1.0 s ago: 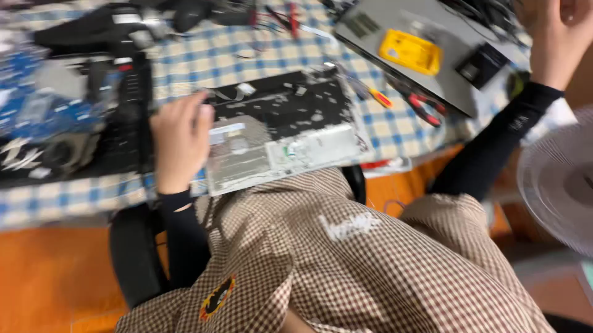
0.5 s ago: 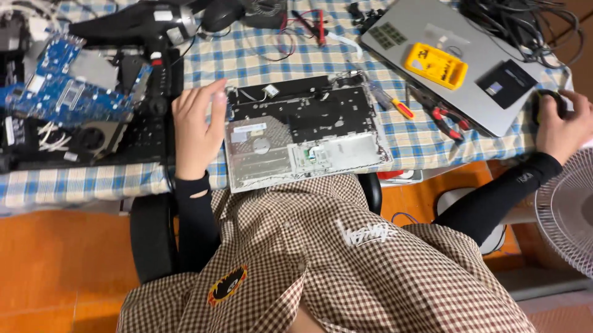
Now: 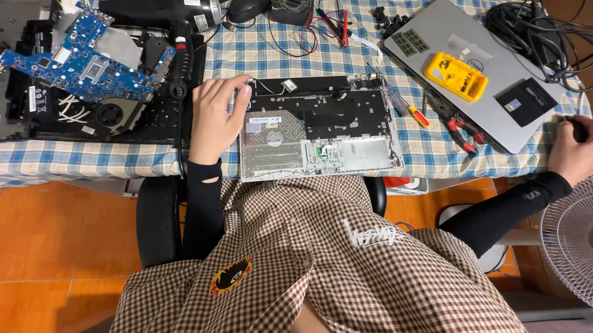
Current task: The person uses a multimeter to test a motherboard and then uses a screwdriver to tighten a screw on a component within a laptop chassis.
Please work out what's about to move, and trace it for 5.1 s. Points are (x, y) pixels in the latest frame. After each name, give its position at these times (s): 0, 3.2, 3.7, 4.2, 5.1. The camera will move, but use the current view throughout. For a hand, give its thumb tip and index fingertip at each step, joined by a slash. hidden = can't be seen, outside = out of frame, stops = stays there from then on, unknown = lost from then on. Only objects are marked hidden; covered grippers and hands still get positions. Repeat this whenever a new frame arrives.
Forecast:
black and green computer mouse: (576, 130) hidden hidden (551, 146) hidden
left hand: (249, 90)/(249, 78) (247, 98)/(241, 80) (249, 102)/(242, 86) (246, 102)/(242, 87) (242, 103)/(237, 82)

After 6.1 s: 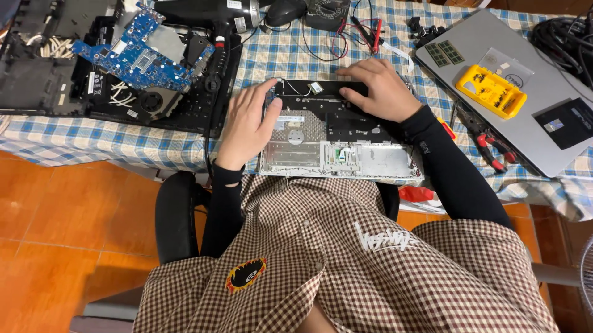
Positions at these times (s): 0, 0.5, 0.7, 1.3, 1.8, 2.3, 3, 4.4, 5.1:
left hand: (277, 102)/(272, 79) (266, 99)/(268, 71) (263, 101)/(265, 70) (267, 106)/(273, 80) (269, 104)/(272, 82) (270, 103)/(273, 83) (270, 104)/(274, 83) (274, 106)/(278, 86) (272, 104)/(271, 81)
right hand: (343, 92)/(339, 72) (347, 83)/(343, 72) (348, 78)/(343, 69) (343, 89)/(337, 75) stops

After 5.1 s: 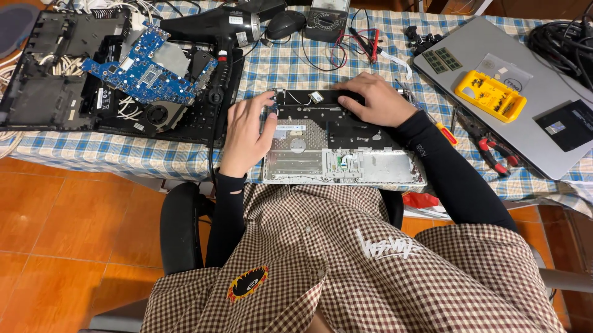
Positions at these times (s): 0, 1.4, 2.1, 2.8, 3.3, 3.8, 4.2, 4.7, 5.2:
left hand: (273, 115)/(271, 94) (269, 119)/(267, 93) (272, 125)/(268, 96) stops

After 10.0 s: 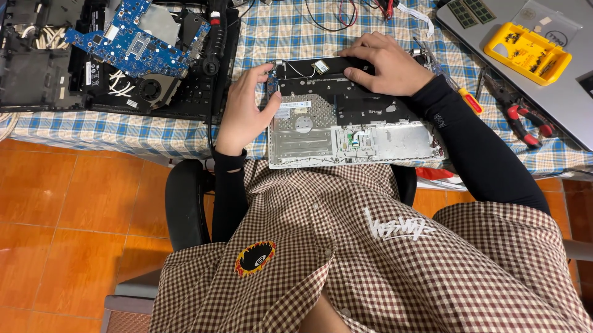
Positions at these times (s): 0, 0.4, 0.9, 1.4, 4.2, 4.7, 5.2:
red multimeter probe: (390, 6) (390, 6) (390, 6) (390, 6) outside outside outside
left hand: (280, 95)/(271, 66) (279, 96)/(249, 48) (279, 101)/(251, 55) (274, 102)/(255, 60) unknown
right hand: (348, 74)/(344, 54) (349, 73)/(345, 53) (363, 62)/(359, 37) (454, 30)/(457, 25) outside outside outside

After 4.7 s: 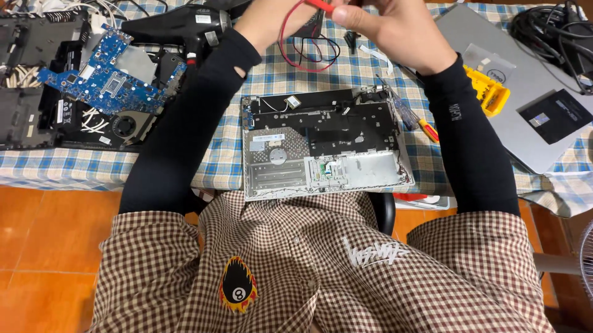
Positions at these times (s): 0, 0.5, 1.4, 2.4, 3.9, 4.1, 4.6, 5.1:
red multimeter probe: (323, 6) (360, 13) (345, 17) hidden (280, 81) (282, 81) (280, 79) (279, 85)
black multimeter probe: hidden hidden (353, 57) (206, 73) (219, 90) (221, 89) (233, 87) (236, 90)
left hand: (316, 2)/(313, 3) (358, 56)/(350, 32) (348, 48)/(350, 32) (206, 69)/(217, 69) (219, 94)/(228, 87) (229, 98)/(227, 81) (246, 101)/(246, 89) (247, 103)/(246, 87)
right hand: (346, 15)/(347, 13) outside/(368, 11) (343, 0)/(339, 11) unknown

